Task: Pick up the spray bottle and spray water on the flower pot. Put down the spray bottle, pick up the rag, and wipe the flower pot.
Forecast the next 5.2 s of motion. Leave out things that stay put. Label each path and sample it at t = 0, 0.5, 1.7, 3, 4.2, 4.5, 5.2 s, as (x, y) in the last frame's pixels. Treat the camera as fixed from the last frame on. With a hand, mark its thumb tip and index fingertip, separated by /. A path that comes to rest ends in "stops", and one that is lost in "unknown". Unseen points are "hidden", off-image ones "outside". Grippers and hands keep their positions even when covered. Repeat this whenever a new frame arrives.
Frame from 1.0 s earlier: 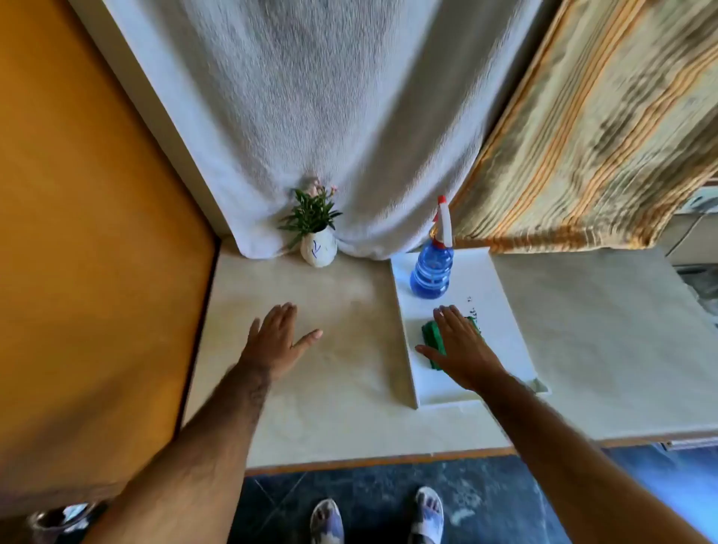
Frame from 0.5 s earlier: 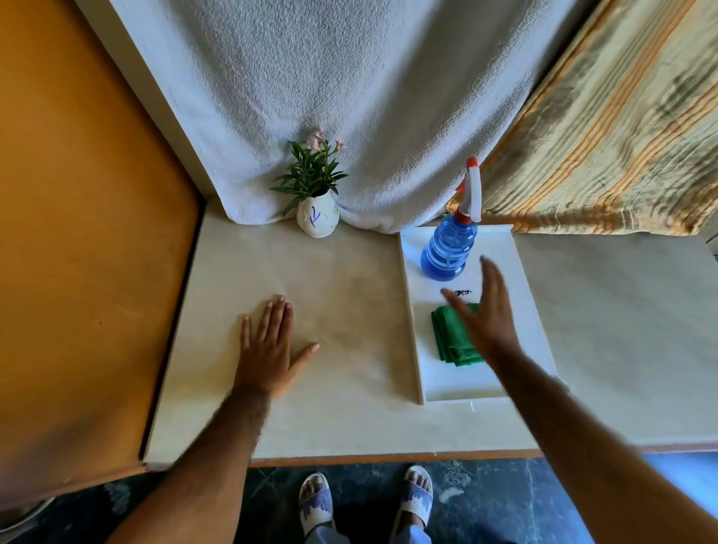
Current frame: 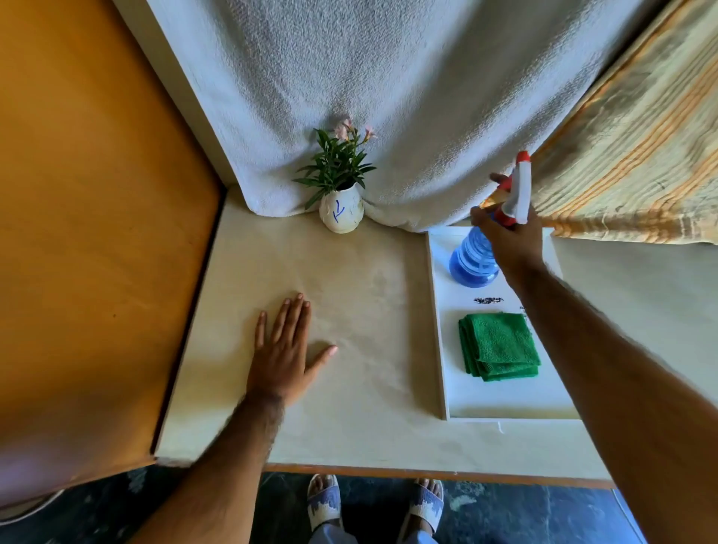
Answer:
blue spray bottle: (489, 233) (400, 274) (436, 229) (490, 231) stops
folded green rag: (498, 345) (498, 345) (498, 345) (490, 341) (322, 227) (318, 243) (332, 236)
right hand: (473, 214)/(489, 183) (363, 221)/(377, 237) (429, 202)/(424, 181) (494, 374)/(491, 319) (342, 234)/(318, 226) (338, 244)/(312, 241) (346, 243)/(326, 236)

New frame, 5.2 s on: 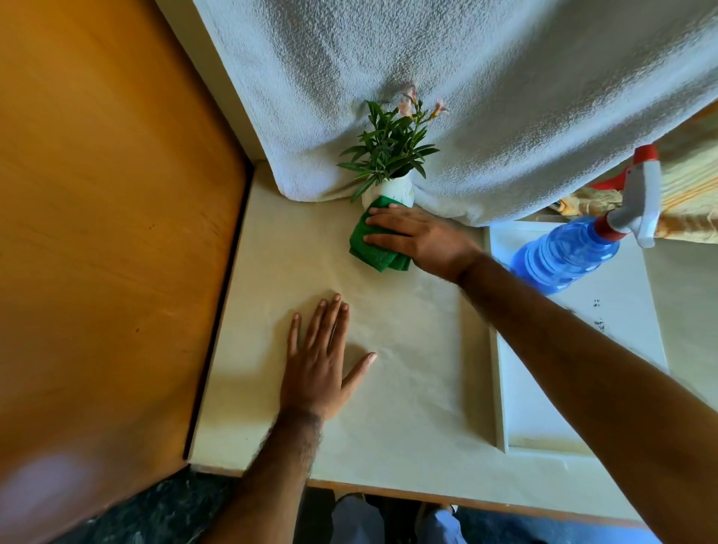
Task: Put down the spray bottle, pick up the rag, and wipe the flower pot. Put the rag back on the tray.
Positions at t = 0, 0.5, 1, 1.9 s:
folded green rag: (383, 236) (385, 224) (395, 242) (515, 347)
right hand: (395, 240)/(373, 232) (396, 230)/(376, 217) (406, 250)/(385, 238) (538, 343)/(515, 307)

